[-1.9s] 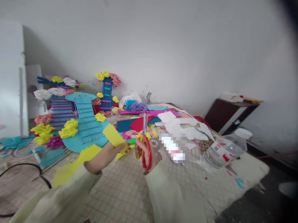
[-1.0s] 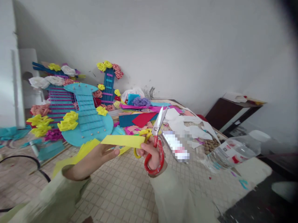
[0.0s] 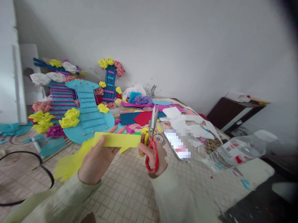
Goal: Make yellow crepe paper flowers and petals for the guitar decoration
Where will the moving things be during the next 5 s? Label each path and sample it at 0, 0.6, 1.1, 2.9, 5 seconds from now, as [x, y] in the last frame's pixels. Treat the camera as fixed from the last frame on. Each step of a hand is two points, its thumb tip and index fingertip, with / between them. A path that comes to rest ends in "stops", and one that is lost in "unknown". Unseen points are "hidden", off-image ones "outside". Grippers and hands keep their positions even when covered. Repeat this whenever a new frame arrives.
scissors with red and yellow handles: [151, 140] [144, 145] [135, 151] [131, 156] [131, 156]
wide creased strip of yellow crepe paper: [117, 140] [113, 148] [90, 136] [94, 138] hidden
left hand: [104, 132]/[116, 127] [126, 149]/[125, 152] [116, 128]/[111, 127] [119, 133]/[119, 134] unknown
right hand: [138, 144]/[142, 143] [132, 150]/[137, 149] [123, 160]/[126, 156] [120, 164]/[125, 160] [120, 160]/[126, 162]

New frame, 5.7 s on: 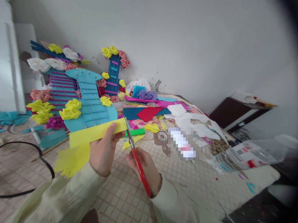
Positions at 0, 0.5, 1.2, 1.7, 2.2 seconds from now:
left hand: [119, 125]/[113, 123] [110, 121]/[110, 121] stops
right hand: [123, 157]/[131, 160] [124, 157]/[131, 162] [124, 157]/[132, 162] [124, 156]/[132, 163] [128, 149]/[134, 158]

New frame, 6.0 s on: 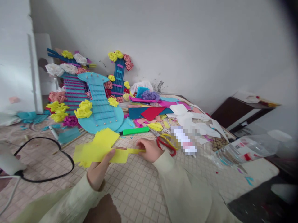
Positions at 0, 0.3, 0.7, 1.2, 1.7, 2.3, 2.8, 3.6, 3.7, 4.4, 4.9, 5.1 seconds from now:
wide creased strip of yellow crepe paper: hidden hidden [127, 183] [127, 183] [127, 183] [127, 183] [127, 183] [122, 186] [121, 185] [119, 181] [117, 172] [119, 173]
thin yellow paper offcut: [136, 151] [134, 148] [134, 139] stops
right hand: [140, 154]/[136, 148] [139, 152]/[136, 142] [139, 143]/[137, 138] [144, 133]/[140, 127] [140, 139]/[139, 131] [142, 136]/[139, 137] [133, 155]/[130, 153] [138, 144]/[135, 139] [135, 155]/[134, 141] [139, 156]/[134, 142] [139, 146]/[137, 145] [131, 155]/[131, 155]

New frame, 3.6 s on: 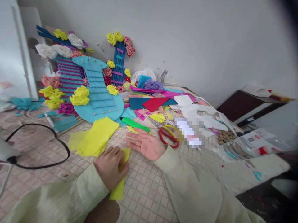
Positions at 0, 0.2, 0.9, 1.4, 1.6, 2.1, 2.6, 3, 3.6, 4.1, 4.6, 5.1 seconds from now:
wide creased strip of yellow crepe paper: [120, 177] [119, 175] [117, 171] [115, 162] [117, 162] [120, 163] [126, 162] [127, 163] [123, 165] [125, 174] stops
left hand: [125, 160]/[120, 165] [123, 159]/[119, 163] [124, 158]/[120, 160] [122, 152]/[119, 153] [125, 155]/[120, 154] [126, 156]/[126, 155] [127, 159]/[125, 157] [130, 159]/[128, 148] [125, 156]/[127, 157] [127, 157]/[128, 163] [126, 155]/[125, 167] [129, 158]/[127, 162]
right hand: [138, 134]/[135, 129] [135, 145]/[134, 130] [139, 146]/[134, 132] [139, 136]/[137, 135] [130, 145]/[131, 145] [128, 149]/[130, 149] [127, 153]/[130, 151] [126, 160]/[132, 155] [128, 151]/[136, 156] [130, 151]/[134, 148] [131, 157]/[126, 159] [130, 154]/[128, 151]

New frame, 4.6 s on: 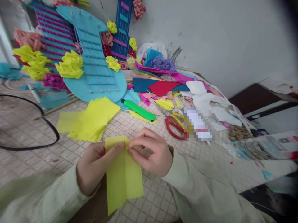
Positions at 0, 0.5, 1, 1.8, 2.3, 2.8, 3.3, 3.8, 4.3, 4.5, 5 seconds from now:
wide creased strip of yellow crepe paper: [124, 173] [124, 172] [123, 172] [122, 180] [120, 180] [120, 178] [118, 176] [120, 172] [118, 168] stops
left hand: [128, 145]/[126, 158] [131, 149]/[129, 153] [135, 152]/[129, 150] [136, 156]/[128, 167] [135, 156]/[129, 167] [134, 155]/[125, 168] [132, 152]/[124, 165] [131, 150]/[123, 162] [130, 149]/[122, 161] [131, 149]/[122, 161] [133, 150]/[124, 162]
right hand: [134, 148]/[128, 151] [133, 144]/[131, 141] [127, 148]/[130, 146] [127, 149]/[130, 149] [129, 145]/[129, 147] [127, 147]/[129, 148] [127, 148]/[128, 149] [128, 146]/[130, 150] [144, 139]/[146, 146] [144, 139]/[149, 140] [130, 143]/[132, 139]

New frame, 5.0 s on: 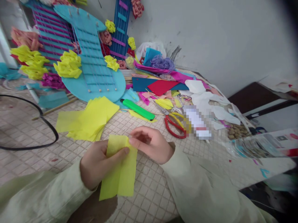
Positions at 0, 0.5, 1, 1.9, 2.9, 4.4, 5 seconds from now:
wide creased strip of yellow crepe paper: [119, 167] [129, 164] [130, 166] stops
left hand: [132, 149]/[123, 161] [123, 142]/[122, 143] [124, 147]/[131, 144] [123, 153]/[131, 143] [123, 153]/[133, 147] [123, 154]/[129, 151] [124, 153]/[128, 155]

